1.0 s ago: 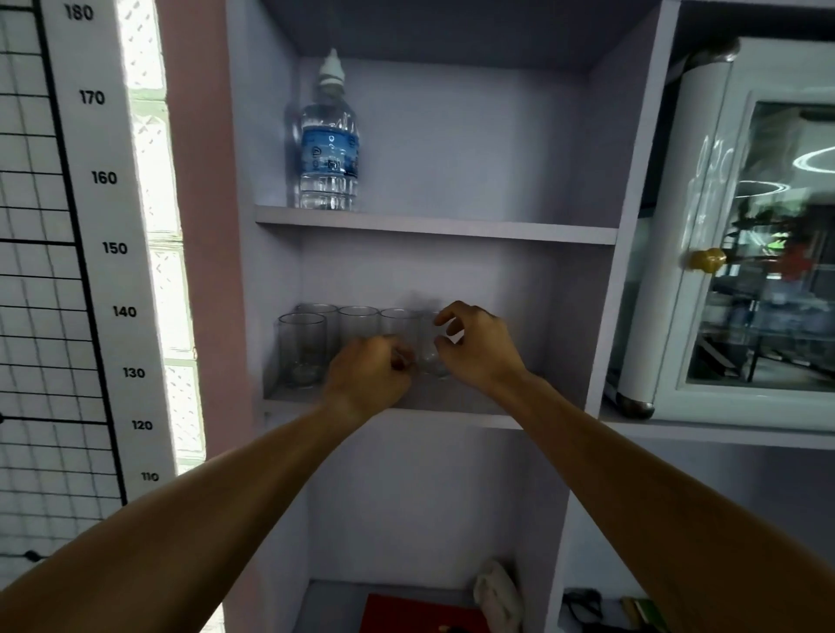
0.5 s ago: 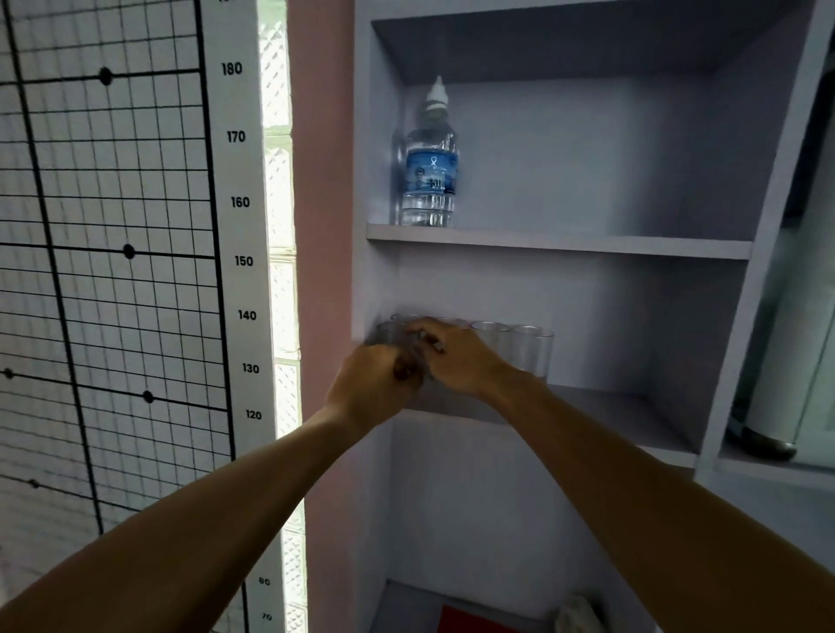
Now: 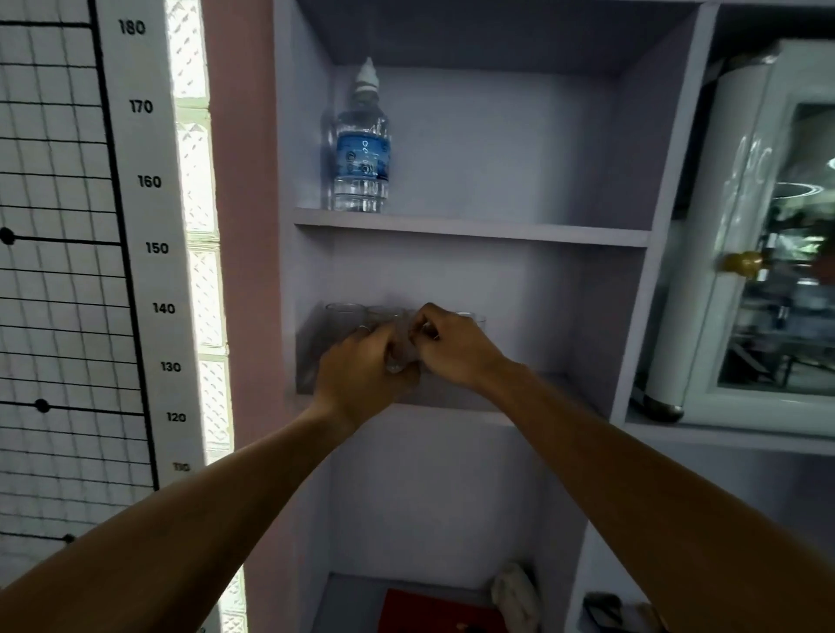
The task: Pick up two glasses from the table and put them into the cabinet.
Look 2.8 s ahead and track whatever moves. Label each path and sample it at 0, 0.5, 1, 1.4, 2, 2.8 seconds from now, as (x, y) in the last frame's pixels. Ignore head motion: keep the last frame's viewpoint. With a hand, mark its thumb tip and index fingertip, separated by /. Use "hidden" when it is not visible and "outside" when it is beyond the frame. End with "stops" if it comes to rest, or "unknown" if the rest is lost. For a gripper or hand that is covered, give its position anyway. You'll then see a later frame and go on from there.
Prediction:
clear drinking glass: (401, 346) (486, 364) (507, 359) (506, 350) (503, 344) hidden
left hand: (416, 369)/(394, 363) (493, 380)/(465, 367) (518, 372)/(495, 361) (501, 369)/(488, 350) (466, 355)/(458, 335) (431, 358)/(419, 309)
right hand: (424, 339)/(413, 337) (500, 340)/(489, 341) (520, 338)/(517, 335) (515, 344)/(516, 322) (508, 348)/(514, 323) (452, 363)/(460, 309)

